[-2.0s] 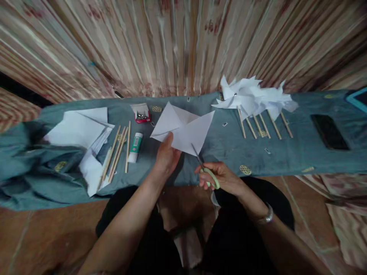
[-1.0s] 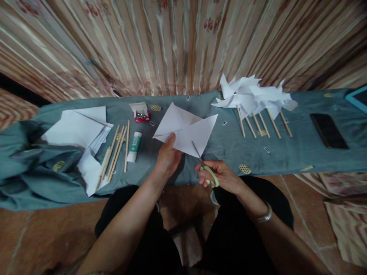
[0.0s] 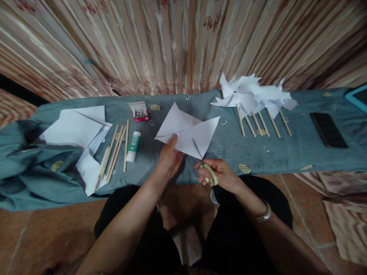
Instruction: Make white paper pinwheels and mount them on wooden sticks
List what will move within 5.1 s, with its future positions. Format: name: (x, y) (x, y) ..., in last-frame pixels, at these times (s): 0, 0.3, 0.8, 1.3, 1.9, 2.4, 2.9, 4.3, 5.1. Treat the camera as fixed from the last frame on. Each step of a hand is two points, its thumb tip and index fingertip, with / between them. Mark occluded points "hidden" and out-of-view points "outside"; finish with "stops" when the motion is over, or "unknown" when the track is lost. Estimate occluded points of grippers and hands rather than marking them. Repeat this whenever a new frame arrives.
white paper square with diagonal cuts: (186, 131) (186, 131) (187, 133) (188, 133) (189, 133) (190, 134) (190, 134) (190, 134) (195, 138)
left hand: (178, 133)/(184, 132) (177, 134)/(183, 132) (180, 134)/(185, 134) (182, 136)/(186, 136) (181, 136)/(186, 136) (183, 137)/(186, 136) (183, 137)/(187, 137) (183, 137)/(188, 136) (187, 138)/(191, 139)
right hand: (195, 171)/(196, 172) (195, 173)/(196, 171) (195, 173)/(198, 171) (196, 172)/(198, 170) (194, 171)/(198, 170) (195, 171)/(198, 171) (195, 170)/(198, 171) (194, 169)/(199, 171) (202, 177)/(202, 176)

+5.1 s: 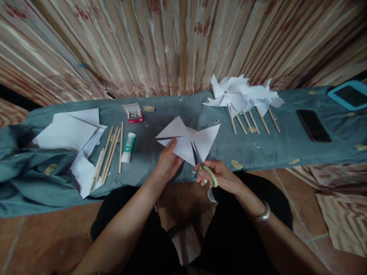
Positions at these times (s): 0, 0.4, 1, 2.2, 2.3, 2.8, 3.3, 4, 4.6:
white paper square with diagonal cuts: (188, 137) (177, 133) (180, 136) (180, 140) stops
green-handled scissors: (204, 166) (217, 171) (223, 143) (225, 141) (224, 142) (228, 139) stops
green and white glue stick: (128, 147) (128, 147) (128, 147) (132, 145) (135, 143) (192, 129) (191, 125) (196, 125) (193, 126)
white glue stick cap: (126, 157) (126, 157) (126, 157) (124, 154) (127, 153) (178, 137) (166, 132) (151, 137) hidden
left hand: (180, 137)/(184, 138) (170, 135)/(175, 132) (178, 145)/(176, 140) (129, 153)/(126, 140) (136, 151)/(130, 138) (187, 140)/(183, 132) (171, 135)/(168, 131) (154, 138)/(155, 134) (155, 138)/(155, 131)
right hand: (194, 173)/(195, 173) (210, 183)/(211, 176) (227, 151)/(229, 145) (226, 148)/(226, 141) (222, 149)/(220, 143) (187, 128)/(185, 129) (189, 122)/(188, 127) (190, 127)/(191, 127) (188, 126)/(189, 129)

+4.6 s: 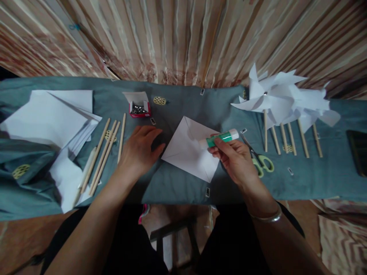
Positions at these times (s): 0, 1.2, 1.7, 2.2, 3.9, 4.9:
green and white glue stick: (220, 139) (212, 138) (209, 140) (206, 141) hidden (211, 138)
left hand: (163, 143)/(164, 133) (201, 174)/(201, 157) stops
right hand: (214, 139)/(212, 140) (202, 139)/(205, 141) unknown

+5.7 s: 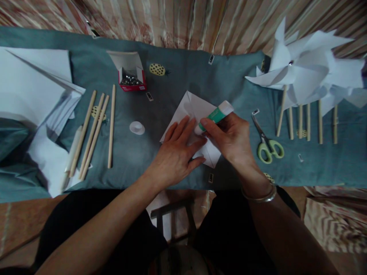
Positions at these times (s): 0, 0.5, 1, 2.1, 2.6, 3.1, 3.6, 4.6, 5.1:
green and white glue stick: (219, 118) (222, 115) (242, 113) (244, 130) (238, 130) (242, 130) (234, 131) (230, 133) (219, 139)
white glue stick cap: (137, 128) (137, 128) (137, 128) (175, 139) (195, 132) (197, 136) (198, 139) (197, 140) (193, 139)
left hand: (204, 161)/(206, 141) (205, 160)/(205, 142) (201, 158)/(205, 142) (182, 145)/(177, 131) (203, 143)/(193, 126) (206, 144)/(200, 130) (201, 149)/(199, 124) (201, 148)/(200, 134) (194, 147)/(199, 134)

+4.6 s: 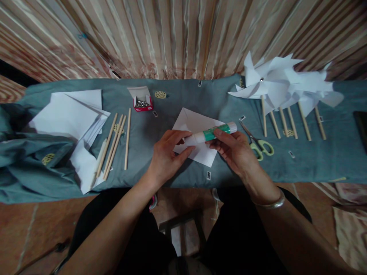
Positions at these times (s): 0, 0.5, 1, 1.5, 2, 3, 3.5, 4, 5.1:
green and white glue stick: (214, 134) (208, 139) (200, 144) (157, 134) (156, 135) (149, 131) stops
white glue stick cap: (190, 141) (188, 141) (172, 140) (157, 138) (143, 137) (138, 136) stops
left hand: (194, 147)/(193, 137) (190, 148)/(194, 138) (192, 148)/(194, 137) (151, 139)/(151, 132) (195, 162)/(199, 152) (182, 151)/(182, 134) (195, 160)/(198, 154) (196, 158)/(197, 158) (192, 156)/(198, 152)
right hand: (213, 130)/(213, 134) (199, 146)/(203, 137) (191, 151)/(191, 138) (212, 151)/(206, 147) (213, 155)/(204, 151) (213, 153)/(205, 150) (214, 151)/(203, 150) (206, 154)/(204, 153) (204, 148)/(199, 147)

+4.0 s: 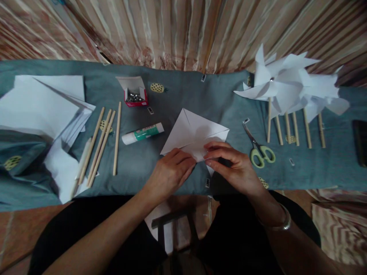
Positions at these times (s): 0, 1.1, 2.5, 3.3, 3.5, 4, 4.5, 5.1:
white paper square with diagonal cuts: (196, 139) (195, 139) (195, 139) (195, 139) (195, 139) (196, 140) (201, 143) (203, 143)
left hand: (195, 166)/(196, 164) (191, 163)/(198, 159) (191, 162)/(197, 158) (192, 163)/(196, 159) (192, 163)/(197, 160) (192, 163)/(197, 160) (186, 157)/(193, 154) (211, 176)/(211, 167)
right hand: (207, 161)/(205, 160) (205, 154)/(199, 153) (203, 153)/(194, 147) (205, 154)/(193, 144) (204, 154)/(193, 144) (220, 138)/(215, 120) (226, 142)/(225, 132) (227, 149)/(227, 141)

